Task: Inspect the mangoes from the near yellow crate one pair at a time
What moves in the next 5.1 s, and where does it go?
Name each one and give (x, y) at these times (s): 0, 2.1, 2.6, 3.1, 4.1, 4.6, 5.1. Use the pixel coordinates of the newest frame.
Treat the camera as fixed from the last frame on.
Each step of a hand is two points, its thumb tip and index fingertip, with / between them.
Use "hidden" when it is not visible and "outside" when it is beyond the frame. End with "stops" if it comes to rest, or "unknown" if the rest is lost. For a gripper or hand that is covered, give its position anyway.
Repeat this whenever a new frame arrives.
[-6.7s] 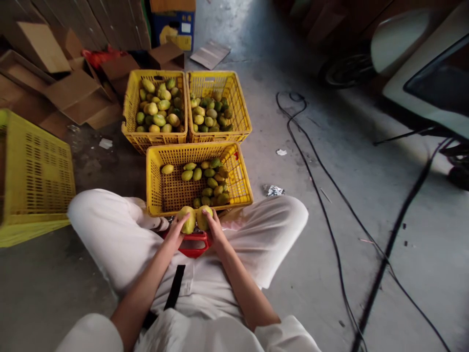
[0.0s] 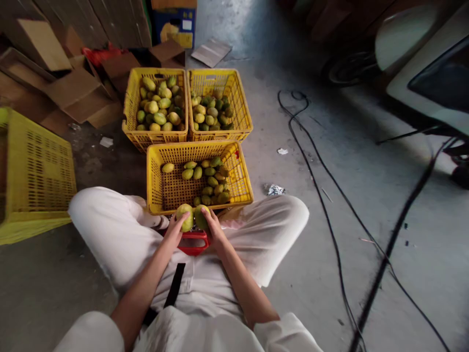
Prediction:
left hand: (193, 215)/(185, 209) (191, 218)/(183, 209) (183, 208)/(183, 206) (177, 202)/(183, 205) (178, 207)/(180, 209) unknown
right hand: (201, 207)/(200, 210) (210, 204)/(206, 209) stops

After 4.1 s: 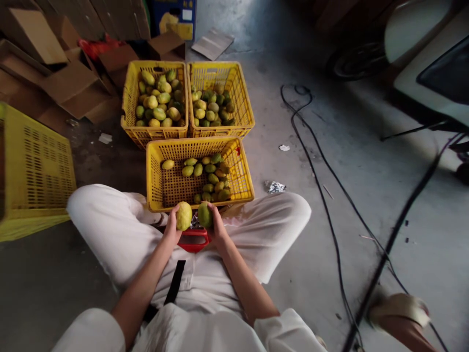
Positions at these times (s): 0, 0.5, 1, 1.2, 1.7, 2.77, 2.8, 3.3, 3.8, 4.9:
yellow-green mango: (183, 215) (183, 216) (183, 217) (182, 218) hidden (170, 92) stops
green mango with yellow patch: hidden (205, 216) (205, 213) (203, 214) (215, 110) hidden hidden hidden hidden hidden
small green mango: (188, 170) (188, 170) (188, 170) (188, 170) (188, 170) (188, 170) (188, 170) (188, 170) (188, 170) (181, 189)

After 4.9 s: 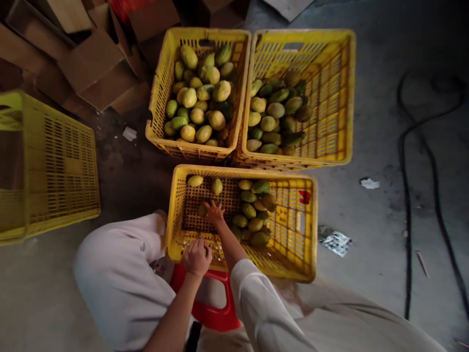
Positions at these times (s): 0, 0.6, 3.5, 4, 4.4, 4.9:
yellow-green mango: hidden (211, 211) (202, 262) (203, 294) (205, 293) (207, 293)
green mango with yellow patch: hidden hidden (251, 252) (244, 308) (243, 297) (244, 291)
small green mango: (204, 209) (216, 224) stops
left hand: (201, 244)/(205, 246) (200, 241)/(204, 245) (202, 245)/(200, 242) (195, 272)/(195, 257) unknown
right hand: (203, 217)/(203, 202) (211, 207)/(208, 205) (255, 238)/(251, 238) (252, 291)/(240, 282) (249, 294)/(243, 274) (253, 279)/(244, 274)

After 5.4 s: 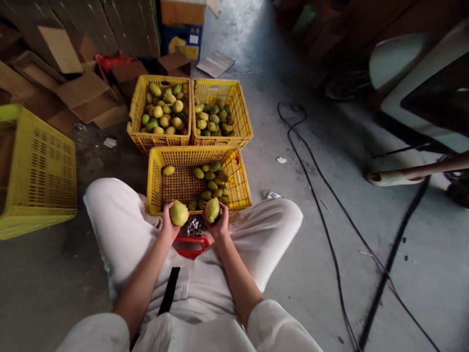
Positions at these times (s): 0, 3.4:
left hand: (173, 201)/(175, 203) (183, 203)/(183, 202)

